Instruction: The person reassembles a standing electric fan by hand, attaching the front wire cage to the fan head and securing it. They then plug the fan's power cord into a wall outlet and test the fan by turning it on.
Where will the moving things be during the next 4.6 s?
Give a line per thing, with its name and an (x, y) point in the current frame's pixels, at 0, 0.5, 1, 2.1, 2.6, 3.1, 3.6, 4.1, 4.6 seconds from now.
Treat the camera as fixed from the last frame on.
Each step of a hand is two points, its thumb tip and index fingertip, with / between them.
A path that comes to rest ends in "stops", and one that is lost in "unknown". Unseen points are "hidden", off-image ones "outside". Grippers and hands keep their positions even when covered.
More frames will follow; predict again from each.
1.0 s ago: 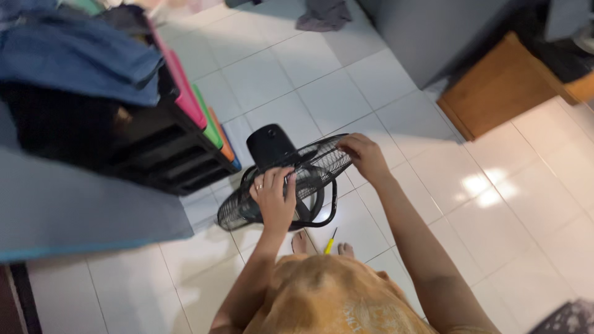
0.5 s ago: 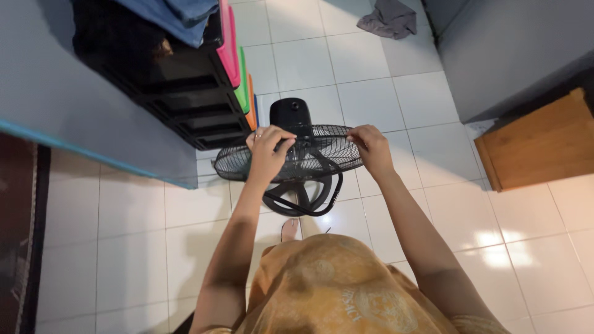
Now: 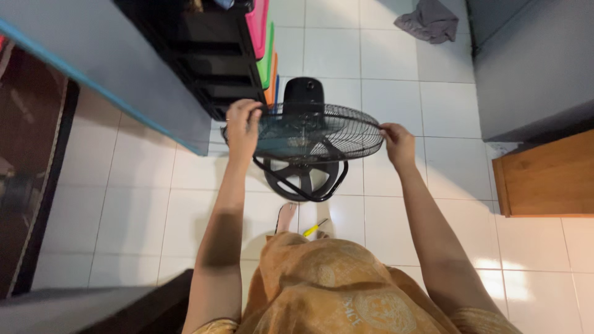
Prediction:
black standing fan with wire cage: (303, 133) (311, 129) (316, 135) (315, 130) (309, 133) (308, 130) (308, 129) (303, 126) (303, 126)
left hand: (258, 112)/(258, 105) (238, 120)/(236, 112) (243, 123)/(242, 117) (228, 120)/(232, 117) (233, 123)/(236, 119) (234, 123)/(238, 121) (234, 125)/(238, 123) (235, 125)/(239, 122) (240, 127)/(243, 123)
right hand: (381, 131)/(381, 125) (390, 115)/(383, 108) (346, 89)/(324, 83) (357, 84)/(330, 73) (378, 99)/(362, 82) (379, 114)/(364, 94) (381, 116)/(366, 96) (381, 115)/(365, 97) (378, 122)/(368, 102)

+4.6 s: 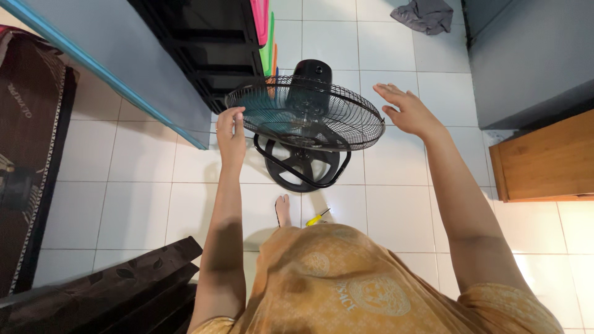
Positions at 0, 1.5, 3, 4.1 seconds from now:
left hand: (241, 114)/(244, 110) (209, 148)/(215, 145) (281, 260)/(295, 245) (208, 217)/(226, 208)
right hand: (384, 109)/(374, 87) (359, 151)/(373, 130) (284, 227)/(276, 213) (337, 256)/(356, 245)

